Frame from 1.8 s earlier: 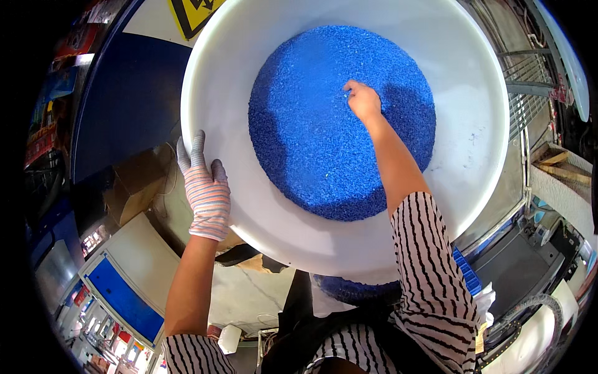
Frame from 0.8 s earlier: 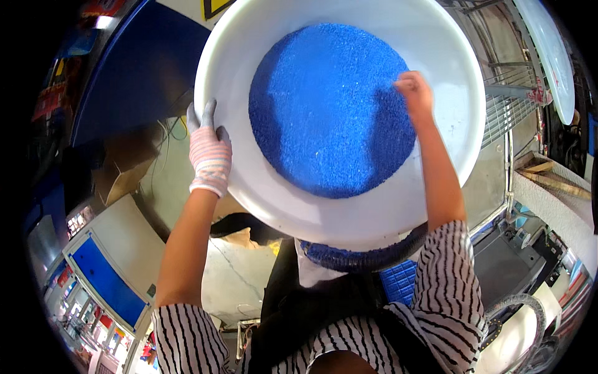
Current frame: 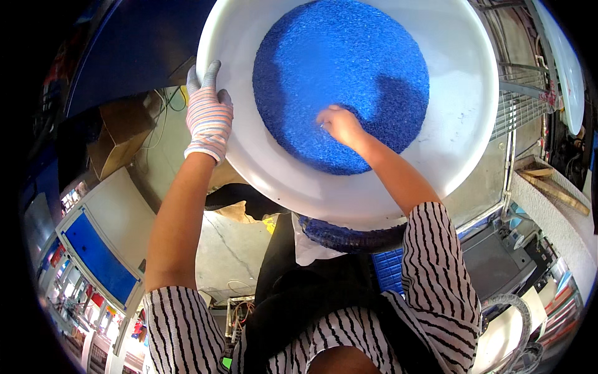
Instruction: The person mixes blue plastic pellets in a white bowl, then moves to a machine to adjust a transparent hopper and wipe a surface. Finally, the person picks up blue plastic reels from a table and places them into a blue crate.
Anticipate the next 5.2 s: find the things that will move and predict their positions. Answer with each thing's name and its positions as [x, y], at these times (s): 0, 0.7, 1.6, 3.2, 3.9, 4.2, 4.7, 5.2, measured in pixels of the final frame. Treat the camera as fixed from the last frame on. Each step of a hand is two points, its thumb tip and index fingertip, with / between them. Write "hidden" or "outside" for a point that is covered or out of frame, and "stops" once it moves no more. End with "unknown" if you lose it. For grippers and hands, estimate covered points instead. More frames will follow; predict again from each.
right hand: [325, 125]/[321, 122] [330, 125]/[326, 120] [343, 69]/[344, 68] [450, 225]/[457, 215] [414, 71]/[422, 57] [374, 37]/[374, 33] [371, 33]/[368, 31] [377, 32]/[375, 34]

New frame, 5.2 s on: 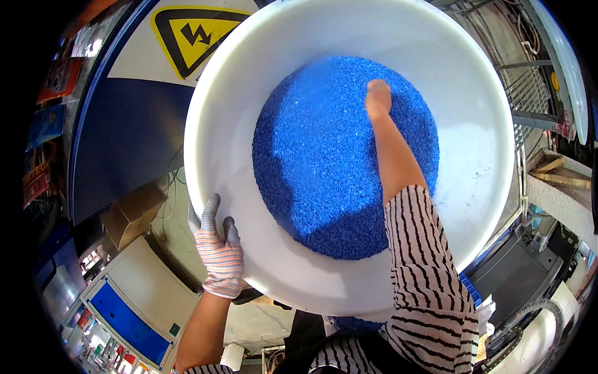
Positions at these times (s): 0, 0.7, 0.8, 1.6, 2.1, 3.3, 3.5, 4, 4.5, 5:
left hand: [224, 222]/[217, 195] [221, 219]/[214, 192] [220, 219]/[214, 192] [216, 213]/[210, 188] [216, 207]/[210, 182] stops
right hand: [372, 84]/[370, 86] [400, 143]/[398, 138] [398, 143]/[396, 137] [377, 154]/[378, 153] [489, 160]/[490, 156] [411, 182]/[406, 181] [407, 185]/[400, 183] [404, 178]/[399, 177] [403, 177]/[401, 175] [423, 157]/[422, 155]

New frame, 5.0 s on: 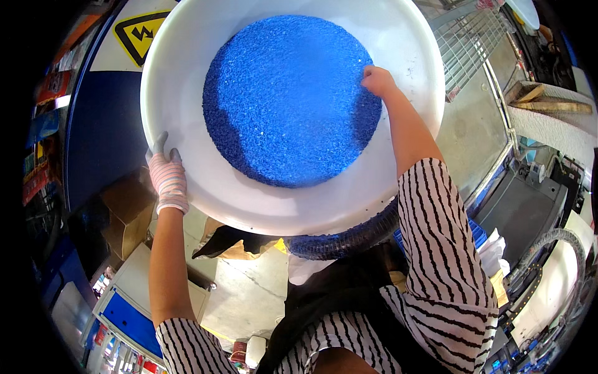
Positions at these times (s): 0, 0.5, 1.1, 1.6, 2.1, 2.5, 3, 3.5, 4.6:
left hand: [171, 152]/[166, 133] [171, 153]/[166, 134] [171, 152]/[167, 133] [172, 153]/[167, 133] [172, 152]/[167, 132] [173, 148]/[168, 129] [207, 194]/[181, 184] [203, 190]/[172, 190] [201, 183]/[172, 183]
right hand: [365, 83]/[364, 81] [367, 106]/[362, 106] [361, 110]/[357, 110] [361, 110]/[359, 110] [361, 109]/[359, 107] [358, 77]/[356, 75] [512, 174]/[506, 142] [537, 206]/[528, 173] [360, 93]/[365, 91]

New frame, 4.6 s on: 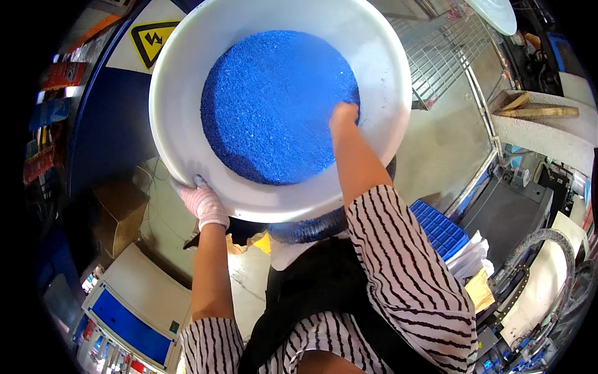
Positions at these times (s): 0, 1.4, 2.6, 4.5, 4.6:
right hand: [339, 102]/[344, 101] [340, 108]/[345, 107] [425, 66]/[430, 65] [302, 128]/[303, 121] [306, 124]/[308, 118]

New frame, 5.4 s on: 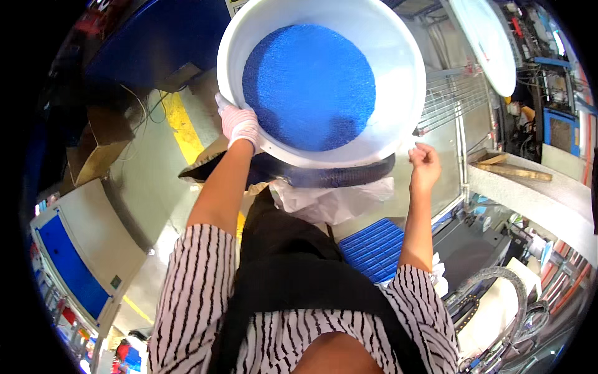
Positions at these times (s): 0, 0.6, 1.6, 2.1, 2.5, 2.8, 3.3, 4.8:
striped work glove with grey fingers: hidden hidden hidden hidden hidden hidden [132, 352] [86, 351]
left hand: [243, 105]/[214, 96] [241, 278]/[237, 273] [238, 336]/[238, 334] [223, 320]/[226, 316] [220, 317]/[223, 314] [196, 340]/[199, 337] [124, 354]/[122, 349] [93, 344]/[86, 343]
right hand: [412, 148]/[415, 142] [366, 237]/[381, 224] [172, 281]/[163, 269] [161, 278]/[161, 269] [146, 312]/[146, 304] [132, 305]/[128, 296] [122, 345]/[126, 345] unknown

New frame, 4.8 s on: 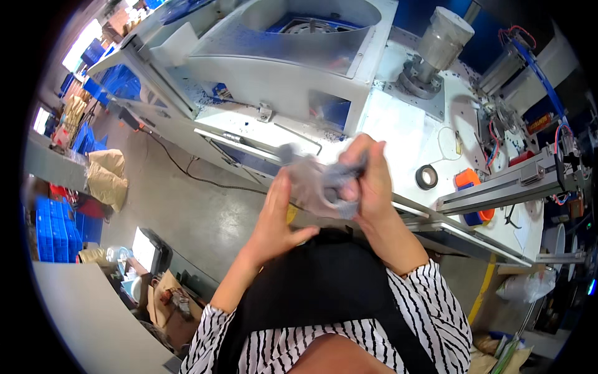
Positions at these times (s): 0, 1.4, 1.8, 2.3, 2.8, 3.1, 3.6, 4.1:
translucent white plastic sheet: [391, 131] [384, 122] [422, 108] [391, 128] [384, 122] [389, 124] stops
striped work glove with grey fingers: [320, 184] [296, 151] [299, 153] [299, 153] [295, 152] [295, 147] [295, 146] [307, 157]
left hand: [303, 222]/[282, 173] [291, 145]/[304, 132] [291, 142]/[304, 133] [295, 142]/[307, 134] [291, 144]/[304, 135] [287, 144]/[299, 134] [288, 147]/[300, 138] [306, 122]/[319, 114]
right hand: [383, 148]/[341, 167] [397, 139]/[392, 141] [454, 113]/[446, 101] [420, 162]/[419, 155] [378, 143]/[387, 118] [379, 132]/[380, 125] [391, 147]/[396, 143] [449, 144]/[453, 142]

